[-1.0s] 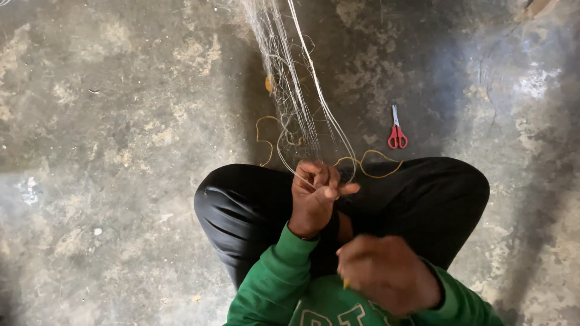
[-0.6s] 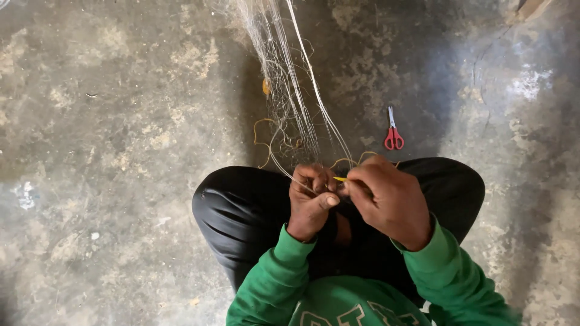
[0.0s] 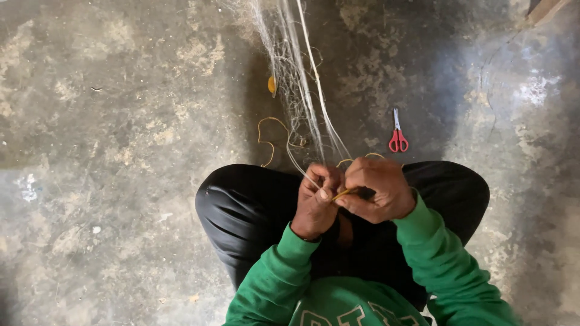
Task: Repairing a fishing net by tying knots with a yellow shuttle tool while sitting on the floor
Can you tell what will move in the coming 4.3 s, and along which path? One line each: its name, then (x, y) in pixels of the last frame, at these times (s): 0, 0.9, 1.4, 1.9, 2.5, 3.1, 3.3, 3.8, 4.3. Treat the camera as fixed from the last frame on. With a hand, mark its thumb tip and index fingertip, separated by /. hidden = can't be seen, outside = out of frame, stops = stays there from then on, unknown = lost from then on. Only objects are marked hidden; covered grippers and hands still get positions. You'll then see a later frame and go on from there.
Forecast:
yellow netting shuttle: (344, 193) (432, 227) (397, 265) (357, 255) (371, 297) (350, 180) (345, 187) (341, 194) (345, 253)
left hand: (328, 188)/(327, 172) (322, 180)/(322, 172) (326, 187)/(320, 171) (344, 185)/(326, 170) (341, 179)/(321, 169) (344, 199)/(328, 173) (340, 197)/(329, 176) (325, 181)/(335, 182) (329, 180)/(334, 176)
right hand: (336, 199)/(343, 191) (446, 246)/(442, 227) (400, 267)/(380, 261) (355, 254)/(347, 247) (376, 301)/(366, 296) (349, 177)/(350, 180) (345, 185)/(348, 188) (338, 195)/(335, 188) (345, 267)/(345, 277)

